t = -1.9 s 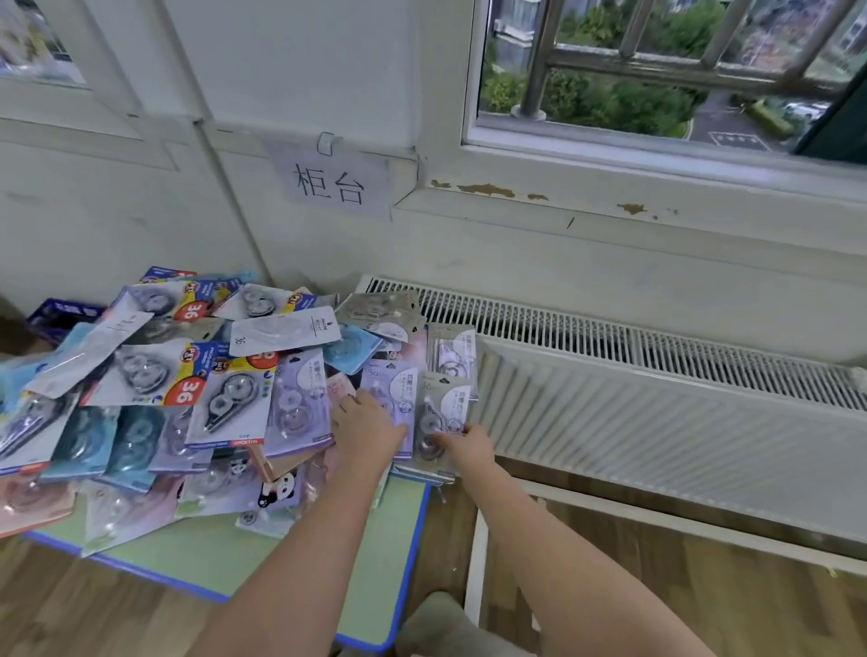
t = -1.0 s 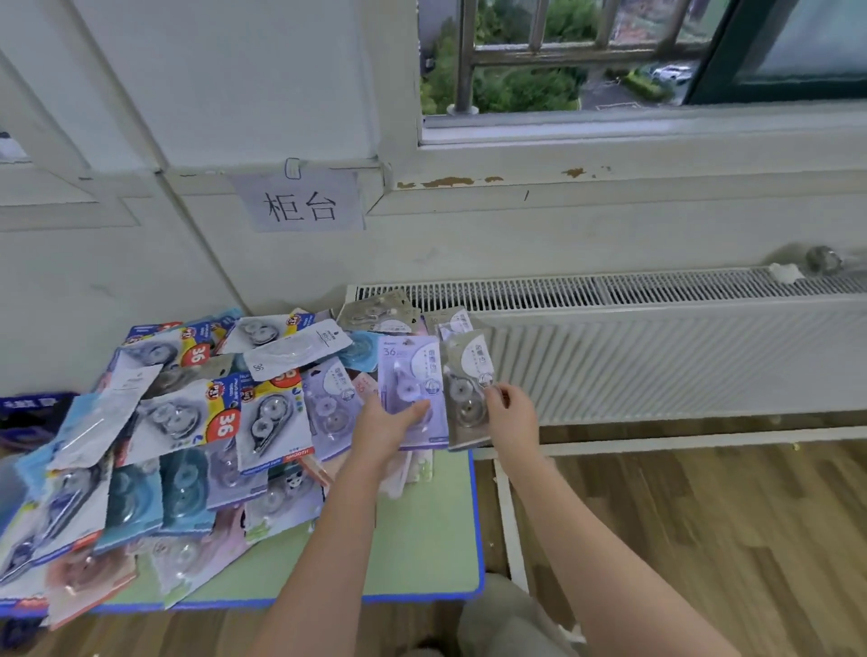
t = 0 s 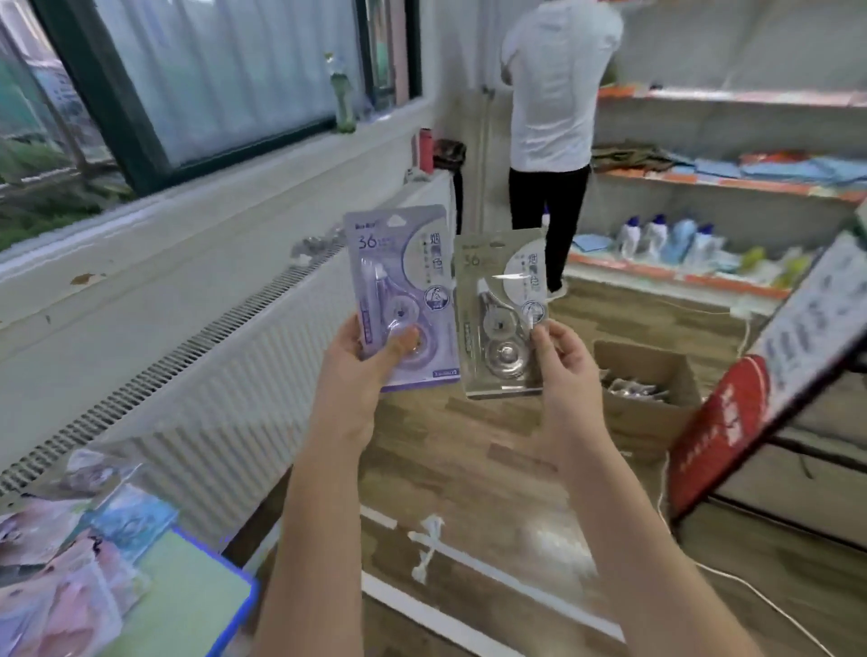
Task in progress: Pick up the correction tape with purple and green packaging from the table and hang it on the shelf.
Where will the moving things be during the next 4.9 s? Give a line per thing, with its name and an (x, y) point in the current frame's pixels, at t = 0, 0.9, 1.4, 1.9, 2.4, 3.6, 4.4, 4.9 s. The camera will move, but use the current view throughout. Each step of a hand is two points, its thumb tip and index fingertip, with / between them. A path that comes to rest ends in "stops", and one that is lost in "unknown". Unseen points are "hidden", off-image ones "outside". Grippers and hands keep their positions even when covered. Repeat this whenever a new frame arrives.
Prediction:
purple correction tape pack: (401, 298) outside outside outside outside outside stops
olive green correction tape pack: (503, 313) outside outside outside outside outside hidden outside
left hand: (428, 332)/(402, 304) outside outside outside outside outside outside outside
right hand: (536, 328)/(526, 321) outside outside outside outside outside unknown

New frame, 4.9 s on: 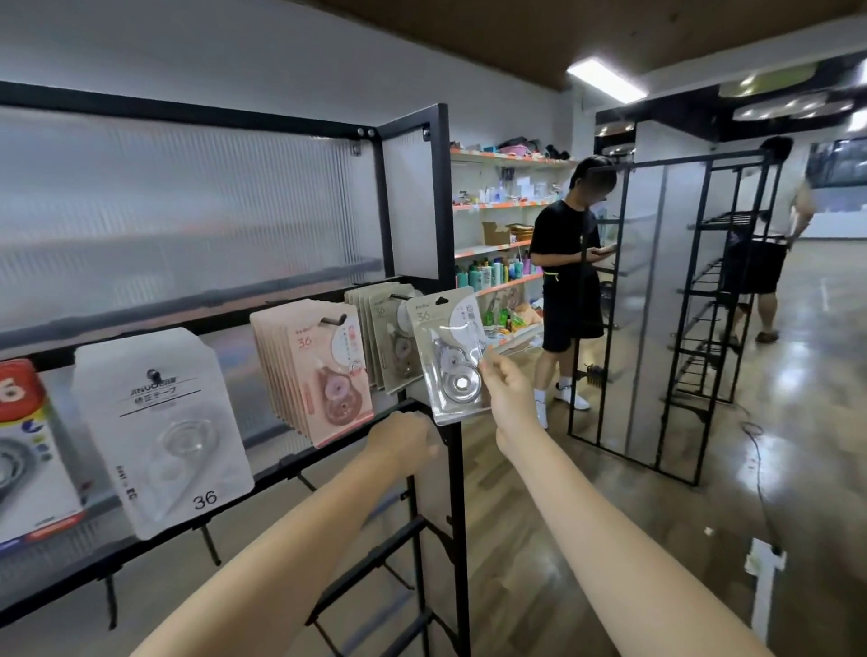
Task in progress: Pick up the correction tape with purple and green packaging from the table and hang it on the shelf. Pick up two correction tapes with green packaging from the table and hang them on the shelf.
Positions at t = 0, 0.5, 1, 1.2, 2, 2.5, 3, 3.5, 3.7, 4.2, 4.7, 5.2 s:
olive green correction tape pack: (451, 355) (421, 342) (409, 342) stops
left hand: (434, 439)/(424, 440) (421, 424)/(408, 425) (398, 466)/(376, 465) (344, 506)/(321, 504) unknown
right hand: (482, 359)/(477, 354) (444, 346)/(436, 350) (433, 394)/(426, 401) (388, 450)/(380, 454) unknown

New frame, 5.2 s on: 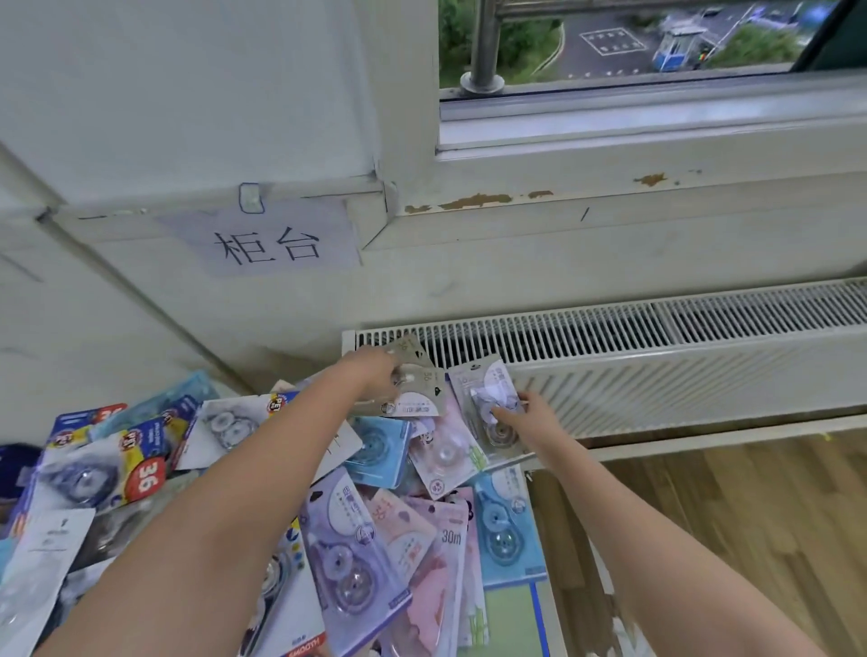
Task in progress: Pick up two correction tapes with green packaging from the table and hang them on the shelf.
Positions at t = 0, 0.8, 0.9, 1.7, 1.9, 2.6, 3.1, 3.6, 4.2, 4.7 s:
olive green correction tape pack: (404, 379) (389, 346) (389, 335) outside hidden hidden hidden hidden hidden hidden
olive green correction tape pack: (490, 409) (514, 349) (512, 338) hidden hidden hidden hidden hidden hidden hidden
left hand: (397, 387)/(392, 373) (408, 327)/(396, 313) (402, 312)/(391, 303) outside unknown
right hand: (492, 407)/(513, 394) (513, 347)/(527, 341) (508, 337)/(519, 332) unknown

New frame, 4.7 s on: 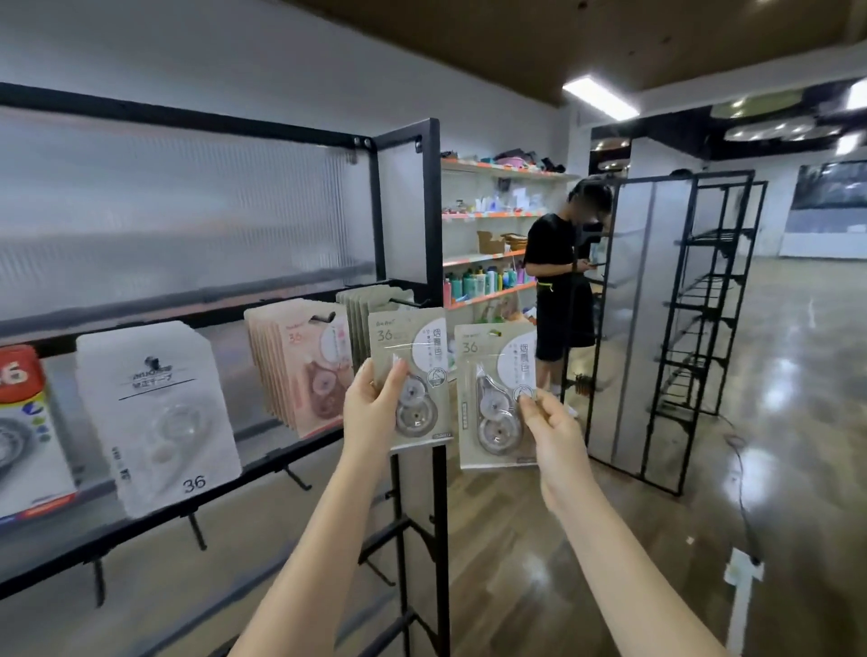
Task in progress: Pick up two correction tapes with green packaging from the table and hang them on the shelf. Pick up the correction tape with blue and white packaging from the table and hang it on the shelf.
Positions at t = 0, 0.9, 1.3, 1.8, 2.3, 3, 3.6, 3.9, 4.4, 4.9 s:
olive green correction tape pack: (412, 377) (415, 330) (407, 302) hidden hidden hidden hidden hidden hidden hidden
olive green correction tape pack: (497, 394) (486, 363) (448, 348) (405, 338) (409, 343) hidden hidden hidden hidden hidden
left hand: (405, 360)/(409, 355) (400, 332)/(396, 337) (407, 419)/(402, 422) (393, 460)/(375, 461) (245, 627)/(217, 600) unknown
right hand: (519, 396)/(506, 391) (489, 365)/(486, 364) (454, 342)/(444, 344) (419, 343)/(411, 351) (307, 570)/(299, 570) unknown

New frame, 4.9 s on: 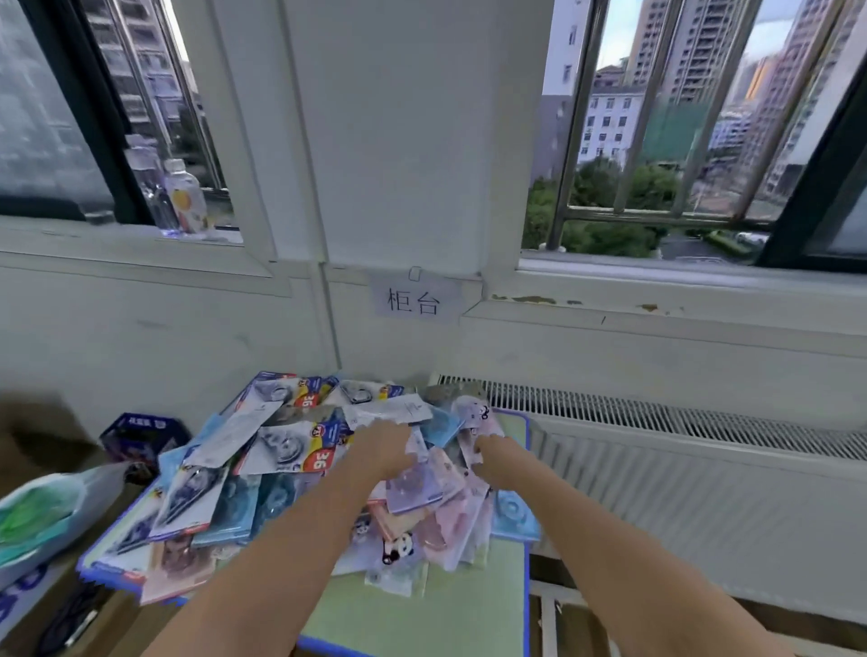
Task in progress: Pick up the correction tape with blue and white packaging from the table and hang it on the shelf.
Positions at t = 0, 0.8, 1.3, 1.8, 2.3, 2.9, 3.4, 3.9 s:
blue and red correction tape pack: (366, 393) (365, 389) (362, 388) (371, 361) (370, 337) (375, 342) (457, 334) hidden
white correction tape pack: (389, 410) (387, 411) (387, 414) (395, 391) (396, 359) (406, 360) (496, 346) hidden
left hand: (412, 450)/(402, 439) (367, 387)/(363, 380) (373, 384)/(372, 383) (377, 348)/(373, 356) (383, 347)/(390, 346) (395, 359)/(397, 355) (458, 332)/(463, 334) outside
right hand: (478, 458)/(480, 444) (422, 392)/(428, 398) (418, 392)/(419, 399) (425, 364)/(422, 366) (414, 319)/(419, 321) (446, 343)/(457, 341) (514, 359)/(520, 362) unknown

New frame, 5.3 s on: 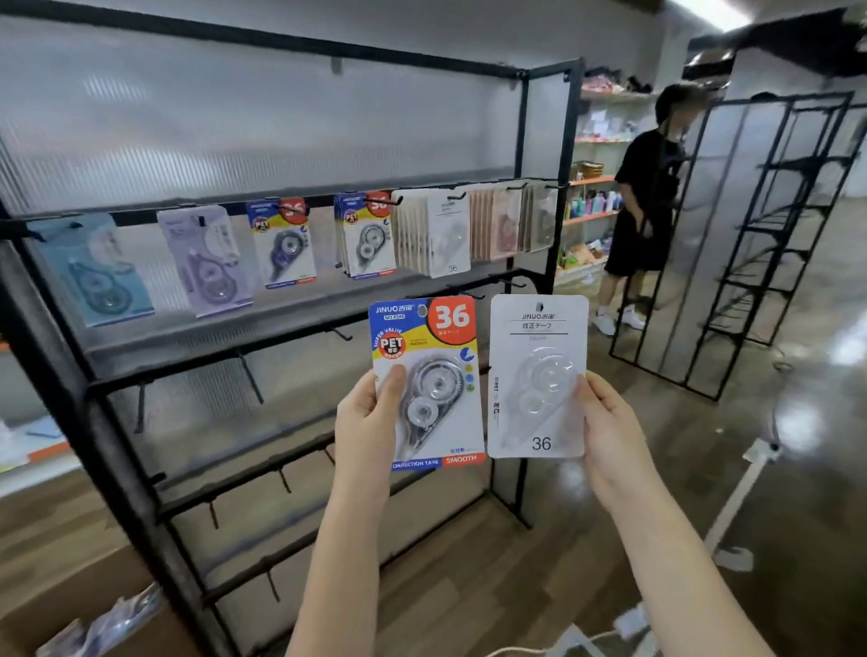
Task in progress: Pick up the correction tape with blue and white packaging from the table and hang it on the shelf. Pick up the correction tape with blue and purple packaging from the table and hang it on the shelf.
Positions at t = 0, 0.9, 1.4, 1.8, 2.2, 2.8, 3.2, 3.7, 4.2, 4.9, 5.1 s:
blue and red correction tape pack: (427, 383) (443, 253) (431, 270) (419, 247) (409, 238) (372, 234) (373, 237) hidden hidden hidden hidden
white correction tape pack: (538, 375) (469, 228) (455, 231) (455, 232) (455, 232) (455, 232) (455, 232) hidden hidden hidden hidden
left hand: (403, 365)/(417, 377) (427, 245)/(437, 247) (414, 262)/(422, 267) (400, 240)/(409, 244) (391, 229)/(399, 240) (358, 231)/(364, 240) (328, 334)/(316, 343) outside unknown
right hand: (568, 376)/(548, 372) (489, 228)/(478, 235) (467, 238)/(464, 242) (457, 296)/(451, 301) (420, 324)/(418, 327) (388, 314)/(388, 320) (366, 337)/(362, 341) outside unknown

